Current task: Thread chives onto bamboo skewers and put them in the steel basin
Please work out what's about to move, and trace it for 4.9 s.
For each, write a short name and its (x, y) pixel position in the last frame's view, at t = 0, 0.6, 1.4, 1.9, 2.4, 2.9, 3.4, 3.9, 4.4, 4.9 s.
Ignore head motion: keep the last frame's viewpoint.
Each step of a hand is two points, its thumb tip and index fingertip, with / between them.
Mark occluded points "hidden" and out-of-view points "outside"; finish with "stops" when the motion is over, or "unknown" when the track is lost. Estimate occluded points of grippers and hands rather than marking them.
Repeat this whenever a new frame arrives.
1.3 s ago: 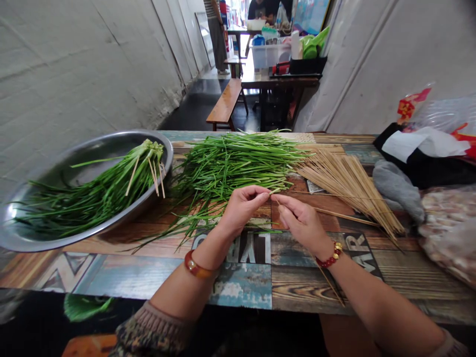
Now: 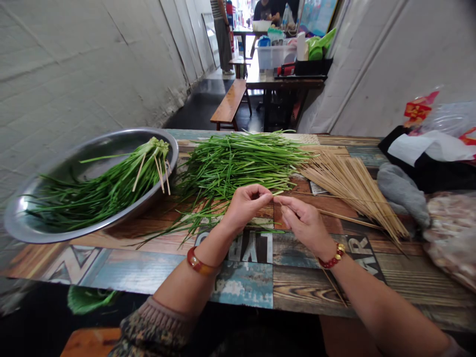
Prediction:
bamboo skewer: (314, 256) (314, 256) (314, 254) (307, 258) (323, 250) (313, 251) stops
single chive stalk: hidden hidden hidden hidden hidden hidden (236, 195) (239, 201) (238, 203) (236, 204)
left hand: (276, 195)/(273, 200) (278, 197)/(275, 204) (278, 198)/(277, 201) (279, 202)/(273, 209) (269, 193)/(270, 197) (262, 195)/(264, 193) (260, 194)/(262, 196) (271, 196)/(275, 197) (275, 197)/(278, 199) (274, 197)/(276, 201)
right hand: (282, 208)/(272, 201) (281, 207)/(277, 210) (280, 207)/(277, 211) (277, 206)/(278, 216) (288, 200)/(285, 195) (280, 209)/(277, 205) (281, 206)/(279, 203) (282, 205)/(276, 200) stops

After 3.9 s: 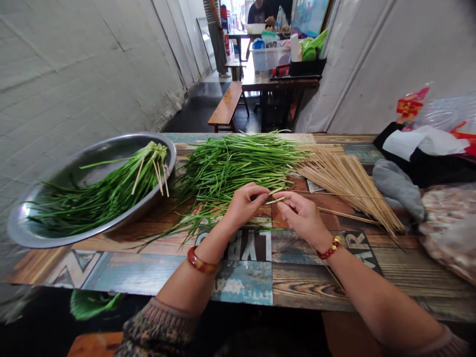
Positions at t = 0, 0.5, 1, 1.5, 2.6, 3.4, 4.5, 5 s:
left hand: (268, 195)/(272, 196) (271, 196)/(275, 198) (270, 196)/(272, 200) (270, 197)/(271, 201) (273, 203)/(276, 202) (274, 205)/(275, 209) (259, 198)/(258, 202) (258, 200)/(260, 204)
right hand: (278, 203)/(273, 199) (279, 204)/(272, 199) (278, 205)/(271, 199) (278, 205)/(271, 200) (278, 203)/(279, 193) (277, 201)/(277, 204) (273, 206)/(273, 208) (271, 208)/(270, 208)

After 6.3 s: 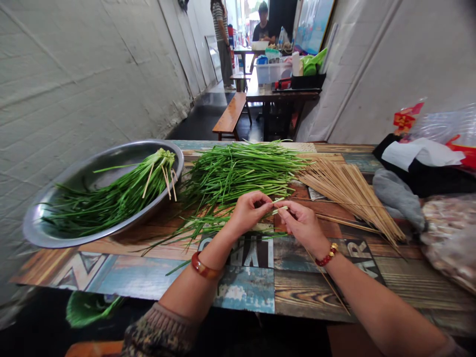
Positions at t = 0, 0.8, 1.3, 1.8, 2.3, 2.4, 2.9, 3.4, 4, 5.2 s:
bamboo skewer: (315, 264) (315, 264) (316, 266) (312, 264) (311, 264) (308, 261) (303, 267) (301, 269) (311, 266) (315, 262)
small bunch of chives: (222, 224) (223, 222) (224, 223) (217, 225) (219, 227) (219, 226) (240, 220) (242, 221) (221, 222) (226, 224)
left hand: (274, 204)/(273, 207) (274, 206)/(274, 210) (276, 209)/(278, 214) (276, 202)/(269, 212) (277, 208)/(271, 223) (277, 208)/(272, 222) (251, 191)/(256, 186) (251, 193)/(253, 189) (262, 197)/(265, 199) (277, 202)/(278, 204)
right hand: (278, 210)/(273, 207) (279, 210)/(278, 200) (279, 208)/(280, 207) (276, 210)/(276, 221) (276, 211)/(279, 224) (275, 211)/(278, 222) (276, 209)/(276, 210) (274, 212)/(274, 209) (279, 208)/(275, 206) (281, 210)/(273, 205)

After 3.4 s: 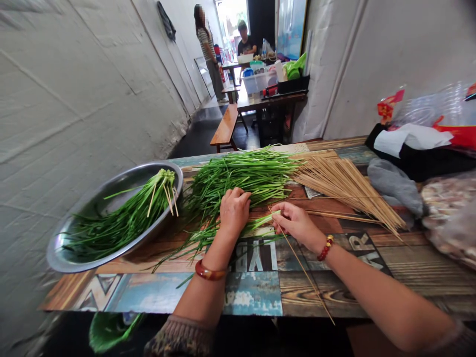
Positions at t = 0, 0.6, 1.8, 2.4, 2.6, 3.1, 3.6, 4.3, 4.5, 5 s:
bamboo skewer: (303, 269) (312, 264) (316, 260) stops
small bunch of chives: (242, 228) (223, 232) (228, 233) (229, 232) (228, 233) (228, 232) (229, 231) (228, 232) (223, 233) (221, 234)
single chive stalk: hidden (236, 209) (239, 214) (240, 215) (239, 214) (241, 217) hidden hidden hidden hidden
left hand: (249, 200)/(251, 195) (260, 202)/(262, 204) (273, 205)/(274, 207) (271, 206)/(274, 208) (270, 207)/(273, 207) (271, 210)/(274, 212) (273, 211)/(280, 212) (274, 217)/(278, 221) (259, 201)/(263, 198) (255, 203)/(255, 203)
right hand: (271, 215)/(272, 213) (276, 211)/(273, 209) (278, 213)/(271, 209) (278, 213)/(272, 210) (278, 213)/(275, 198) (278, 213)/(276, 201) (279, 210)/(280, 207) (277, 211)/(278, 212) stops

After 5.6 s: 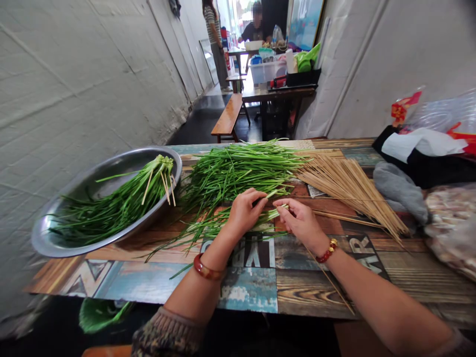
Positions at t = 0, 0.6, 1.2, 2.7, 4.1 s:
bamboo skewer: (317, 261) (315, 259) (317, 262) (308, 253) (302, 259)
left hand: (266, 200)/(269, 199) (272, 202)/(274, 204) (272, 204)/(275, 207) (269, 200)/(270, 209) (279, 216)/(278, 205)
right hand: (277, 207)/(274, 206) (279, 206)/(274, 205) (279, 206)/(280, 195) (277, 210)/(277, 220) (281, 204)/(281, 206)

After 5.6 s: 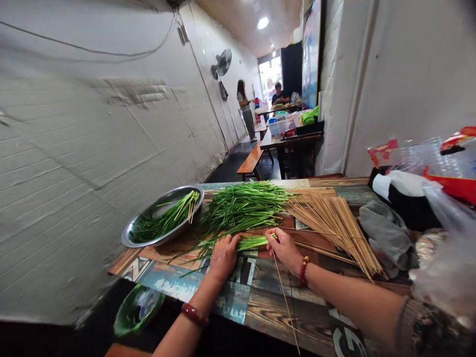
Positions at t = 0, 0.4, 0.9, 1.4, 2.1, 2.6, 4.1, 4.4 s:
bamboo skewer: (284, 296) (287, 296) (289, 295) (289, 294) (287, 287) (289, 291) (286, 279) (286, 283)
small bunch of chives: (239, 245) (241, 245) (243, 248) (243, 245) (243, 249) (240, 248) (250, 243) (246, 245)
left hand: (233, 247)/(240, 237) (234, 251)/(239, 236) (235, 250)/(240, 237) (235, 250)/(241, 236) (235, 253)/(241, 236) (235, 260)/(244, 241) (258, 226)/(261, 229) (249, 222)/(252, 226)

